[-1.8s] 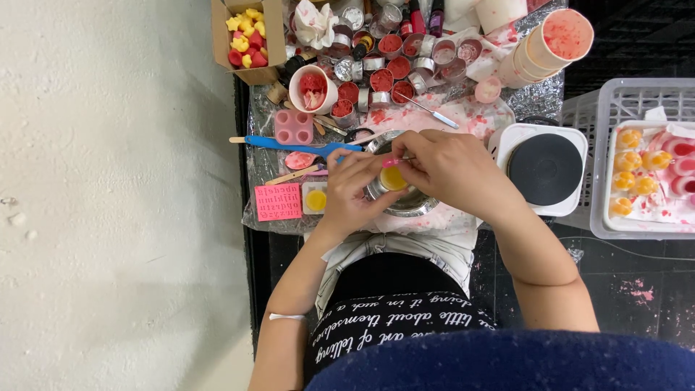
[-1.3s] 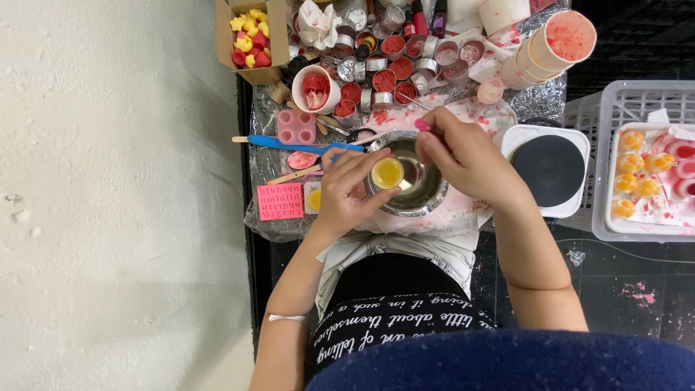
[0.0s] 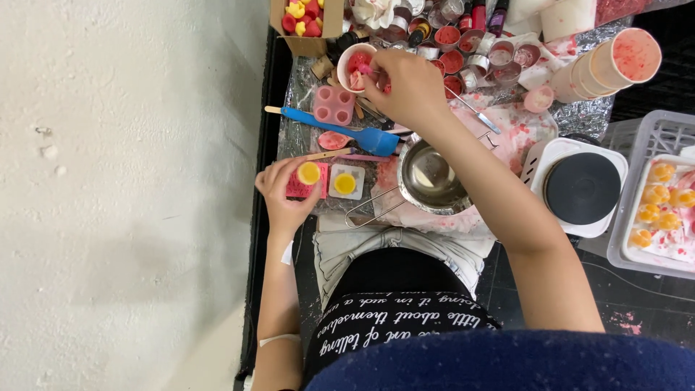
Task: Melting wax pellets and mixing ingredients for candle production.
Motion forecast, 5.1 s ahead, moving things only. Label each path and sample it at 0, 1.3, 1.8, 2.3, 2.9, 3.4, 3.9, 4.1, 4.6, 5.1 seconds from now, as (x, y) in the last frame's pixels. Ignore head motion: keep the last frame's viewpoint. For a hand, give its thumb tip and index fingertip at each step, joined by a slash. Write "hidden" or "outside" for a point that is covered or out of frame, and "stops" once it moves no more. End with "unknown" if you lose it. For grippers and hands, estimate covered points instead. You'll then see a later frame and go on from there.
small cup of yellow wax: (308, 174) (302, 173) (306, 174) (309, 175) (304, 173) (305, 175) (302, 171) (299, 172) (293, 174) (304, 180)
small pink-handled tool: (366, 70) hidden (334, 166) (366, 147) (470, 136) (505, 126) (491, 130) (488, 133) (476, 136) (486, 136)
left hand: (320, 182)/(304, 161) (313, 181)/(296, 163) (315, 181)/(298, 163) (320, 183)/(303, 163) (317, 183)/(293, 159) (303, 174)/(299, 170) (309, 182)/(291, 152) (305, 181)/(286, 152) (303, 182)/(283, 154) (310, 189)/(295, 160)
right hand: (365, 82)/(376, 76) (351, 192)/(339, 167) (351, 195)/(342, 162) (351, 169)/(358, 145) (446, 141)/(444, 146) (492, 125)/(483, 140) (479, 132)/(468, 146) (474, 135)/(464, 147) (465, 138)/(456, 149) (470, 140)/(463, 146)

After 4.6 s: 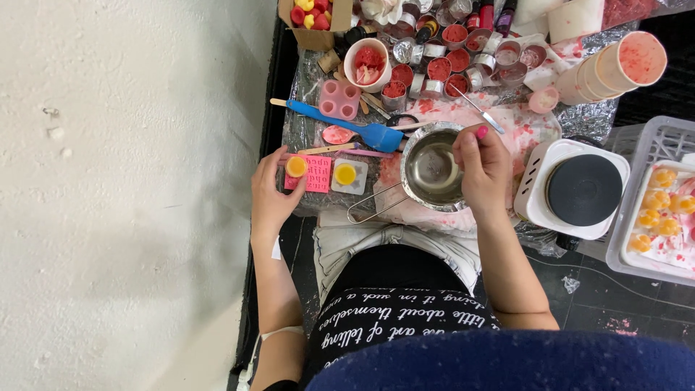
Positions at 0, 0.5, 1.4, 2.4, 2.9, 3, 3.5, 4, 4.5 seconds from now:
small pink-handled tool: (481, 133) (490, 132) (479, 134) (482, 137) (553, 133) (562, 133) (511, 128) hidden hidden
left hand: (305, 176)/(286, 146) (312, 183)/(298, 153) (314, 184)/(300, 156) (303, 179)/(286, 149) (320, 168)/(305, 152) (344, 171)/(339, 167) (398, 209)/(393, 171) (394, 206)/(391, 168) (388, 177)/(395, 173)
right hand: (469, 135)/(460, 145) (475, 136)/(467, 143) (463, 139)/(456, 145) (466, 143)/(460, 147) (533, 135)/(527, 143) (540, 136)/(533, 141) (506, 145)/(517, 126) (481, 162)/(516, 131) (488, 170)/(477, 149)

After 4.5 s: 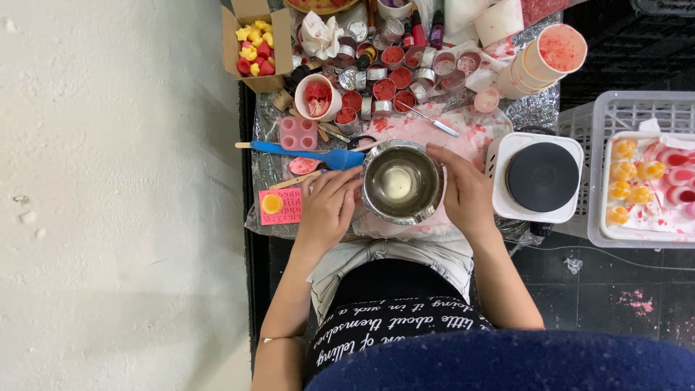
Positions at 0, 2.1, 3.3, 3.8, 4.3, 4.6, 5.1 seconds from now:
steel melting pot with wire handle: (403, 181) (420, 182) stops
clear zip bag of white wax pellets: hidden (484, 2) (415, 57) (410, 53) (435, 59) (438, 65) (458, 65)
left hand: (355, 192)/(361, 186) (379, 76)/(379, 47) (395, 113)/(391, 106) (366, 73)/(364, 86) (425, 117)/(430, 55) (410, 63)/(410, 59) (380, 77)/(384, 66)
right hand: (448, 168)/(431, 150) outside (398, 97)/(391, 96) (447, 72)/(441, 82) (469, 77)/(479, 45) (485, 68)/(496, 77) (521, 41)/(517, 46)

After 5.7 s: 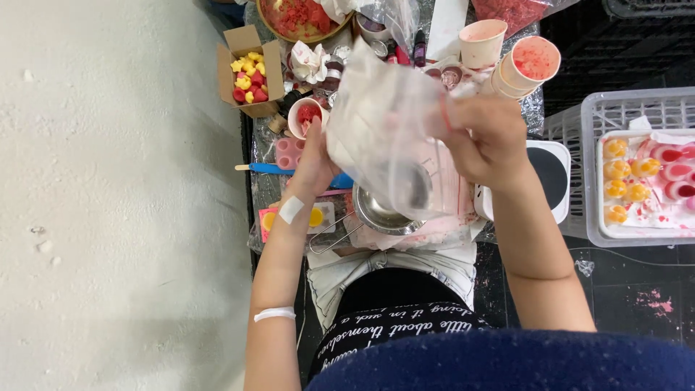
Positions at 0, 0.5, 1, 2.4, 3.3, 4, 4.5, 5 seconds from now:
clear zip bag of white wax pellets: (386, 130) (371, 143) (345, 156) (322, 155) (321, 155) (320, 153) (324, 155) (315, 153)
left hand: (316, 120)/(350, 119) (306, 164)/(289, 142) (280, 171)/(270, 168) (266, 176)/(247, 164) (267, 178)/(252, 172) (266, 173)/(253, 176) (264, 176)/(252, 179) (258, 173)/(248, 174)
right hand: (440, 120)/(443, 122) (439, 157)/(479, 125) (403, 203)/(415, 152) (412, 189)/(411, 183) (409, 191)/(409, 186) stops

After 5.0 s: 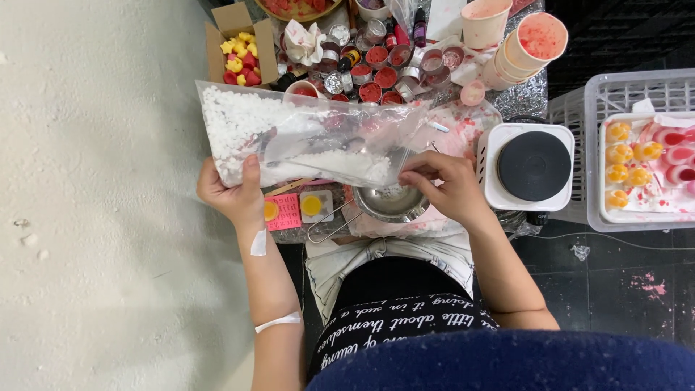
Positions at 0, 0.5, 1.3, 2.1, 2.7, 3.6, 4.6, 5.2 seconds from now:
clear zip bag of white wax pellets: (312, 136) (309, 133) (315, 131) (312, 133) (311, 131) (341, 133) (398, 66) (417, 86)
left hand: (250, 157)/(239, 158) (240, 145)/(232, 143) (245, 144)/(237, 143) (244, 149)/(235, 146) (243, 147)/(234, 136) (327, 155)/(312, 138) (348, 139)/(339, 128) (374, 41)/(365, 29)
right hand: (406, 176)/(405, 170) (398, 166)/(398, 161) (409, 163)/(408, 158) (406, 166)/(406, 159) (372, 148)/(373, 141) (312, 108)/(318, 101) (465, 25)/(473, 20) (445, 59)/(440, 22)

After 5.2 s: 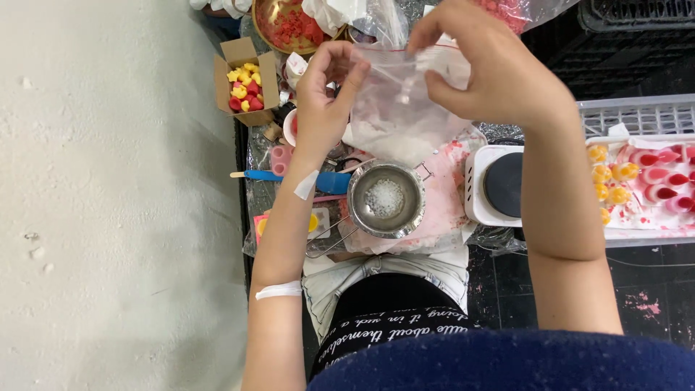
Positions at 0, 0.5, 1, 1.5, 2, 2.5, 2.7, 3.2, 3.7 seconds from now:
clear zip bag of white wax pellets: (404, 103) (414, 100) (416, 101) (411, 98) (405, 105) (402, 118) (400, 118) (403, 118) (406, 116)
left hand: (365, 66)/(358, 57) (375, 69)/(367, 62) (358, 76)/(350, 68) (361, 90)/(350, 87) (369, 94)/(356, 89) (375, 104)/(360, 93) (379, 101)/(372, 91) (377, 101)/(370, 93) (376, 107)/(371, 99)
right hand: (426, 79)/(420, 48) (430, 62)/(434, 40) (490, 55)/(480, 50) (485, 111)/(485, 69) (431, 105)/(446, 69) (395, 102)/(402, 91) (404, 103)/(412, 78) (433, 102)/(442, 91) (448, 109)/(453, 93)

